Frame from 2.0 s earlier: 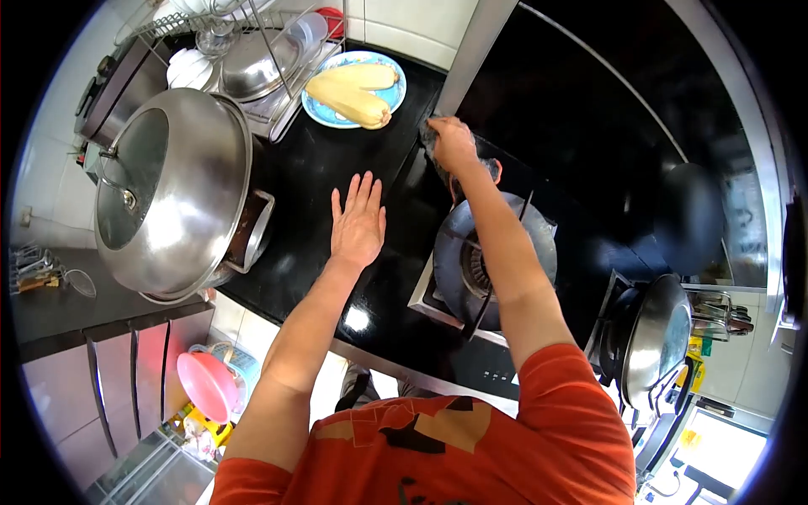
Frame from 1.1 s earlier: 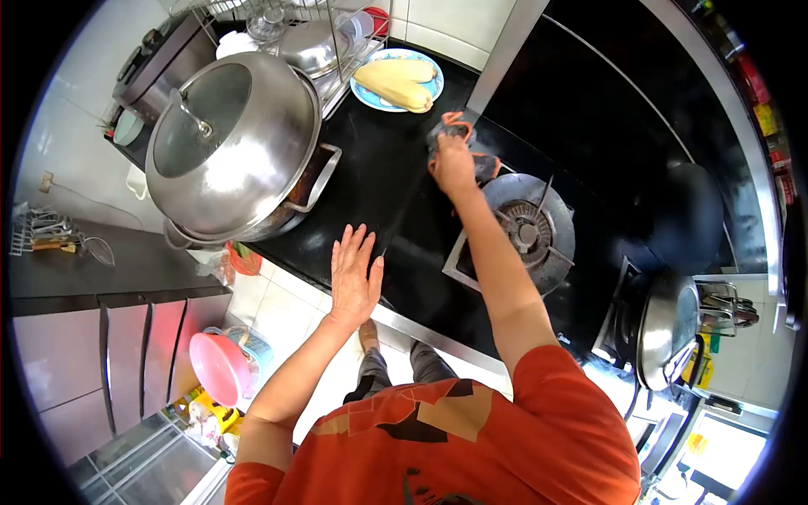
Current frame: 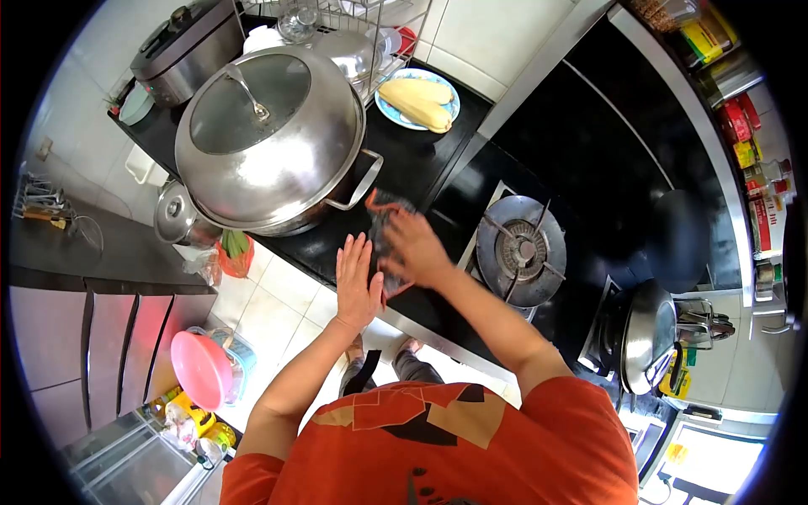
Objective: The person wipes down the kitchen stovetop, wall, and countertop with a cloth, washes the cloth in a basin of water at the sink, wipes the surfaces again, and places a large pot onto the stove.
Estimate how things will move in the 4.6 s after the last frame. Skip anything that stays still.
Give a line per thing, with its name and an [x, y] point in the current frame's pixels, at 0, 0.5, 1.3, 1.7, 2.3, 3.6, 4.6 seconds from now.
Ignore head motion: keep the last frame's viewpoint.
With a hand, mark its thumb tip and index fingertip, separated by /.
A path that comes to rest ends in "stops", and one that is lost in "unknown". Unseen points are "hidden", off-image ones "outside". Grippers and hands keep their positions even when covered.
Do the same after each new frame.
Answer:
gray cloth with orange trim: [389, 237] [377, 243] [473, 335] [559, 413] [641, 270] [560, 174] [560, 197]
left hand: [380, 274]/[368, 242] [324, 311]/[312, 286] [401, 307]/[403, 279] [445, 292]/[446, 261] [459, 232]/[453, 200] [459, 225]/[465, 189] [460, 224]/[462, 189]
right hand: [389, 261]/[388, 226] [377, 261]/[369, 239] [451, 357]/[472, 339] [560, 413]/[570, 411] [654, 273]/[665, 274] [569, 164]/[575, 171] [584, 196]/[586, 206]

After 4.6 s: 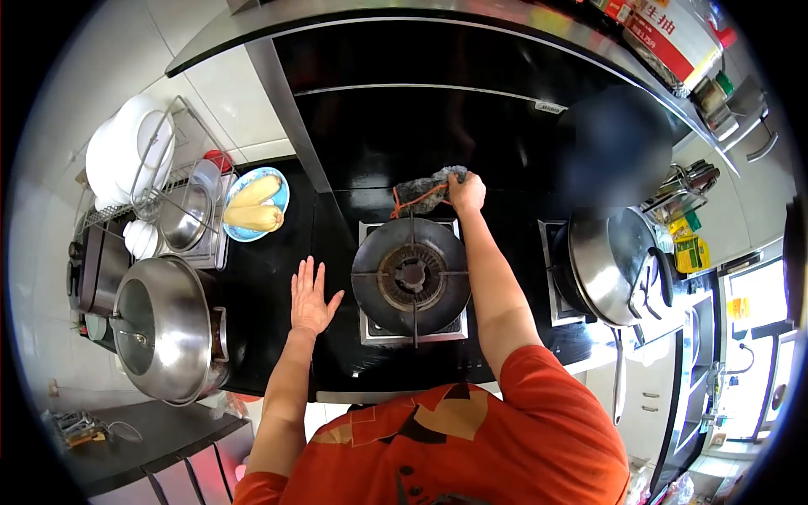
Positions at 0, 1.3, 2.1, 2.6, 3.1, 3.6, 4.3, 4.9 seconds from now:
gray cloth with orange trim: [427, 192] [367, 190] [402, 162] [529, 154] [483, 179] [561, 140] [475, 181] [423, 157]
right hand: [448, 173]/[460, 179] [383, 179]/[392, 173] [428, 132]/[442, 135] [530, 153]/[533, 139] [494, 166]/[513, 168] [545, 114]/[591, 125] [486, 163]/[503, 171] [429, 144]/[436, 135]

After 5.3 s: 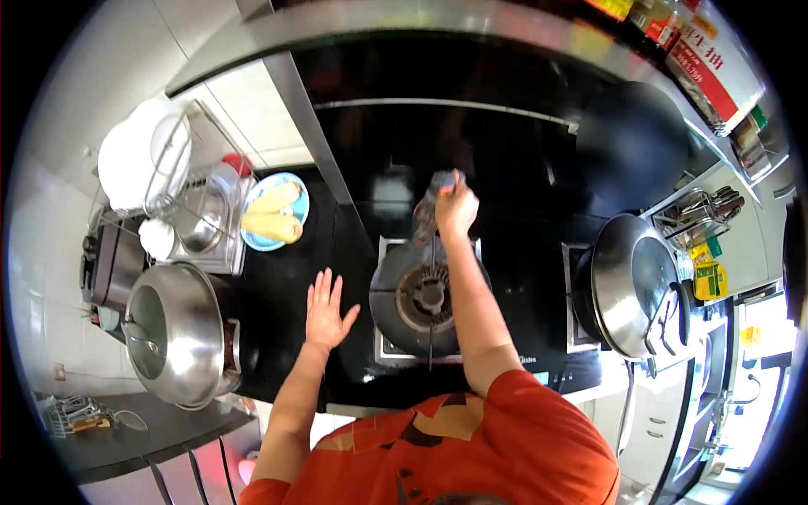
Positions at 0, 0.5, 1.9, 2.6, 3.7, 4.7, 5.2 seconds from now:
gray cloth with orange trim: [437, 202] [459, 125] [352, 219] [552, 222] [511, 257] [435, 190] [442, 211]
right hand: [446, 186]/[451, 175] [442, 137]/[454, 115] [362, 226]/[351, 217] [556, 224]/[555, 212] [500, 272]/[500, 251] [440, 176]/[451, 180] [446, 213]/[449, 209]

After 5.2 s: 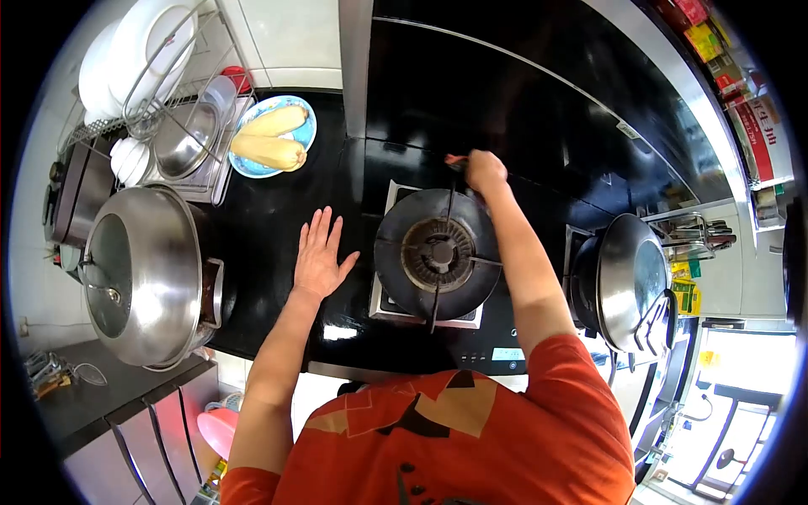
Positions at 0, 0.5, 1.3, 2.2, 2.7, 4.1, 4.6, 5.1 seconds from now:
gray cloth with orange trim: [461, 167] [441, 179] [409, 154] [339, 305] [534, 360] [524, 238] [554, 247] [606, 343]
left hand: [353, 252]/[338, 217] [353, 254]/[339, 218] [352, 252]/[336, 218] [305, 339]/[289, 307] [405, 377]/[406, 350] [465, 373]/[471, 345] stops
right hand: [465, 169]/[469, 166] [426, 174]/[419, 173] [409, 161]/[404, 153] [332, 345]/[317, 322] [528, 383]/[522, 365] [509, 252]/[504, 230] [542, 255]/[549, 238] [591, 356]/[595, 345]

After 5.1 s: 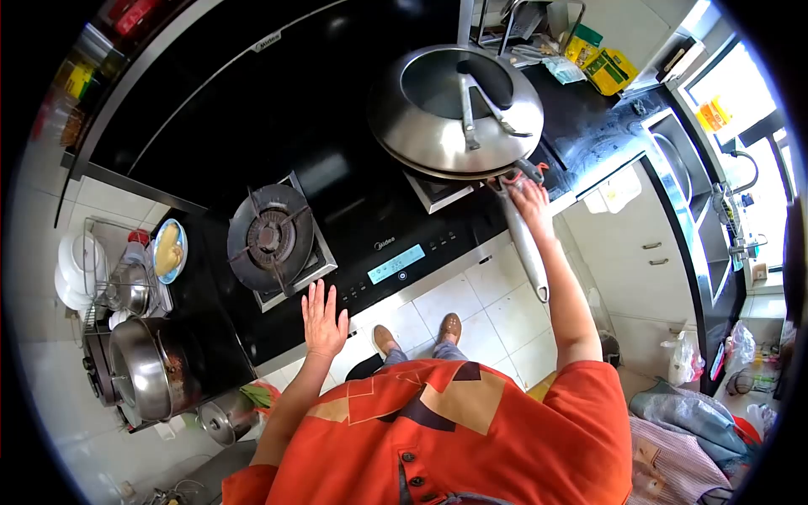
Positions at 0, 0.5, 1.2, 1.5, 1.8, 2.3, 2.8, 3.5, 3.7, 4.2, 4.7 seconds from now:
gray cloth with orange trim: [520, 179] [532, 183] [532, 204] [536, 207] [547, 205] [564, 63] outside [360, 26] [441, 14] outside [422, 45]
long-handled wok with steel and glass lid: [457, 112] [457, 112] [457, 112] [460, 110] [456, 112] [458, 113] [457, 120] [455, 121] [455, 123] [460, 125] [456, 148]
left hand: [344, 313]/[332, 286] [345, 313]/[334, 289] [461, 260]/[451, 242] [519, 197]/[517, 198] [523, 198]/[521, 192] [520, 195]/[527, 194] [522, 200]/[521, 200] [519, 198]/[521, 196] [519, 201]/[521, 199] [529, 207]/[535, 205] [533, 238]/[537, 236]
right hand: [515, 204]/[508, 190] [523, 204]/[519, 185] [521, 230]/[517, 212] [539, 235]/[523, 221] [561, 218]/[541, 212] [571, 65]/[560, 47] outside [385, 34]/[371, 34] [452, 29]/[438, 26] [469, 1]/outside [442, 54]/[427, 50]

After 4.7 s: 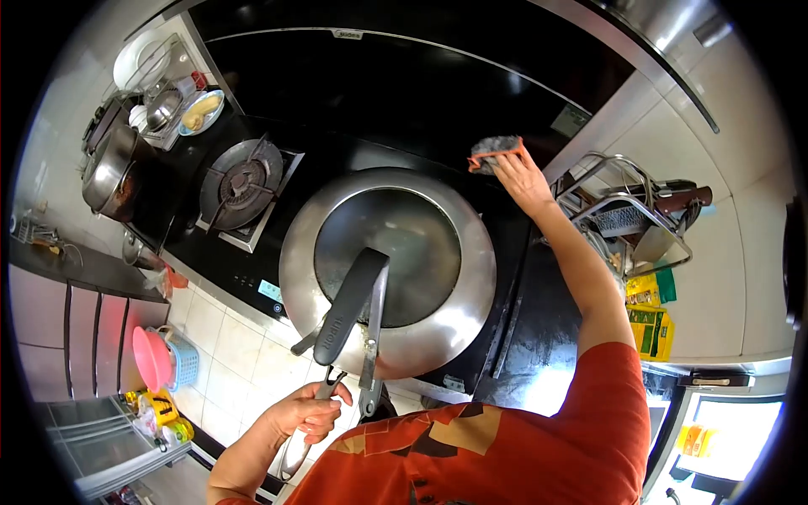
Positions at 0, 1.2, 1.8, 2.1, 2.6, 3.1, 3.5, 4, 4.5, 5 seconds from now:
gray cloth with orange trim: [495, 153] [402, 161] [501, 213] [510, 210] [412, 138] [458, 159] [441, 151] [519, 244] [561, 172] [523, 220]
long-handled wok with steel and glass lid: [388, 273] [400, 260] [413, 266] [404, 264] [399, 256] [386, 256] [404, 253] [435, 250] [444, 250] [447, 253]
left hand: [337, 402]/[348, 404] [330, 405]/[340, 404] [332, 399]/[342, 400] [328, 398]/[337, 396] [329, 397]/[333, 397] [325, 395]/[337, 395] [330, 395]/[337, 392] [344, 377]/[355, 378] [349, 365]/[357, 369] [348, 364]/[357, 367]
right hand: [503, 177]/[494, 162] [416, 176]/[403, 170] [509, 231]/[500, 221] [522, 226]/[513, 213] [438, 158]/[427, 144] [478, 182]/[467, 166] [462, 174]/[453, 161] [499, 264]/[491, 244] [550, 192]/[560, 173] [512, 243]/[509, 236]

